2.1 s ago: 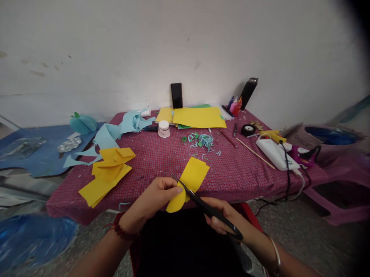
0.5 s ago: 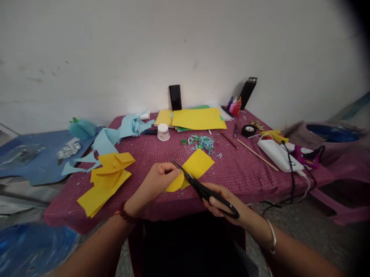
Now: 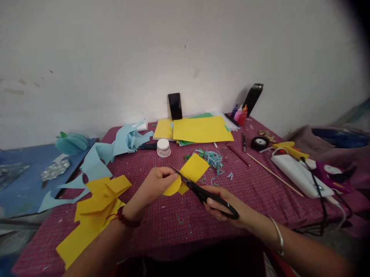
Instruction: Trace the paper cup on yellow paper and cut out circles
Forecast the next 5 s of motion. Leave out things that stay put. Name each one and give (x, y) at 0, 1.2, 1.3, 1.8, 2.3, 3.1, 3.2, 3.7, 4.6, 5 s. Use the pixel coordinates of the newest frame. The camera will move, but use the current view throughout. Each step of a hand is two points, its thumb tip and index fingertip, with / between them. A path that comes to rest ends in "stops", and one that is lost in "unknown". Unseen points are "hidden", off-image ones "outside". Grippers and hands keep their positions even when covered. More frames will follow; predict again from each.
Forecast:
black-handled scissors: (203, 194) (255, 187) (266, 195) stops
yellow paper piece with round hole: (194, 169) (186, 175) stops
yellow paper circle: (172, 185) (207, 228) (214, 236) (219, 268) (217, 266) (216, 262) (215, 260) (217, 266) (213, 252) (207, 250)
left hand: (182, 176)/(180, 184) (211, 235)/(203, 224) (217, 244)/(210, 231) (220, 270)/(213, 258) (217, 264)/(210, 254) (212, 264)/(208, 234) (207, 266)/(210, 232) (215, 265)/(215, 252) (202, 241)/(204, 241) (195, 242)/(199, 247)
right hand: (207, 202)/(196, 196) (265, 210)/(257, 200) (258, 234)/(244, 221) outside/(222, 260) outside/(226, 267) (229, 269)/(230, 265) (227, 261)/(229, 263) (225, 266)/(224, 254) (222, 254)/(220, 249) (218, 249)/(217, 246)

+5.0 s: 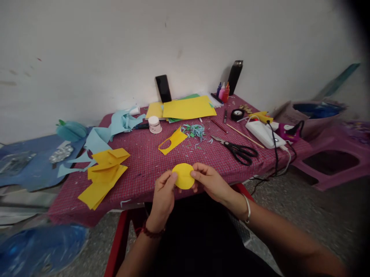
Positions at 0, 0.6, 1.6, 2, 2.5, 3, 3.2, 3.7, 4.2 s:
yellow paper circle: (184, 176) (184, 179) (185, 176) (180, 174) (179, 178) (174, 174) (174, 175) (178, 172) (179, 173)
left hand: (176, 172)/(180, 178) (182, 178)/(182, 179) (183, 179)/(181, 176) (174, 174)/(178, 172) (177, 178)/(173, 176) (177, 175)/(175, 171) (176, 173)/(175, 170) (181, 174)/(178, 172) (178, 174)/(174, 171)
right hand: (189, 172)/(191, 175) (192, 169)/(190, 177) (190, 173)/(192, 177) (181, 177)/(180, 174) (181, 180)/(176, 177) (175, 180)/(172, 176) (178, 180)/(178, 178) (180, 173)/(184, 174) (184, 171)/(185, 164)

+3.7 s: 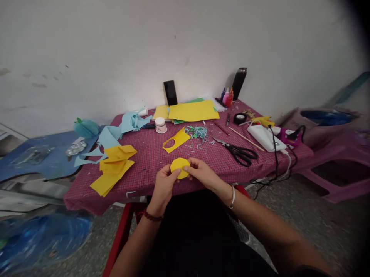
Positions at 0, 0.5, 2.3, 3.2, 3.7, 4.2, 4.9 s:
yellow paper piece with round hole: (177, 140) (177, 140) (177, 140) (177, 140) (175, 142) (164, 164) (170, 165)
yellow paper circle: (180, 168) (181, 169) (188, 158) stops
white paper cup with red print: hidden hidden (60, 184) (140, 135) (124, 147) (150, 143) (164, 156)
left hand: (182, 169)/(180, 167) (180, 169)/(177, 166) (151, 148)/(156, 146) (142, 139)/(127, 133) (126, 146)/(117, 142) (154, 147)/(139, 134) (168, 164)/(165, 146)
right hand: (182, 168)/(186, 169) (185, 166)/(187, 161) (83, 175)/(67, 171) (154, 137)/(153, 144) (174, 134)/(173, 132) (165, 152)/(165, 154) (175, 155)/(173, 156)

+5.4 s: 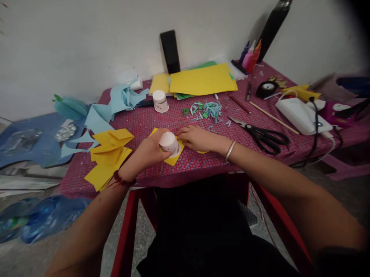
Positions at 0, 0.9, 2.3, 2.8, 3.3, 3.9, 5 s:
white paper cup with red print: (169, 144) (159, 149) (169, 145) (168, 143) (165, 145) (165, 148) (164, 150)
left hand: (169, 151)/(170, 134) (167, 173)/(168, 162) (171, 147)/(172, 147) (171, 144)/(170, 149) (171, 144)/(168, 146) (173, 148)/(177, 139) (169, 151)/(175, 139)
right hand: (182, 141)/(175, 139) (169, 149)/(158, 137) (174, 141)/(164, 121) unknown

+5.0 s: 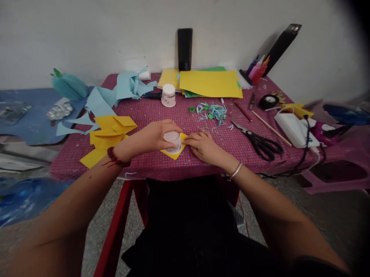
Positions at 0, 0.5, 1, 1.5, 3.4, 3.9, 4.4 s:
red pencil: (243, 111) (243, 111) (243, 111) (243, 111) (246, 104) (186, 84) (154, 114)
right hand: (192, 146)/(182, 145) (191, 146)/(182, 145) (192, 146)/(182, 144) (191, 146)/(181, 145) (250, 110)/(255, 112) (197, 85)/(193, 90) (158, 117)/(159, 120)

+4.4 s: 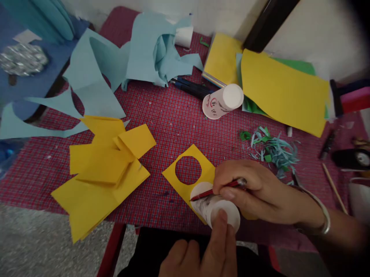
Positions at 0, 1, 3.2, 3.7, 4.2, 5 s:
white paper cup with red print: (215, 209) (214, 208) hidden hidden (230, 222) (303, 173)
red pencil: (219, 190) (257, 186) outside outside hidden (366, 180)
right hand: (221, 192)/(219, 198) (249, 189)/(241, 195) outside outside (330, 267)/(326, 269) (328, 190)/(324, 174)

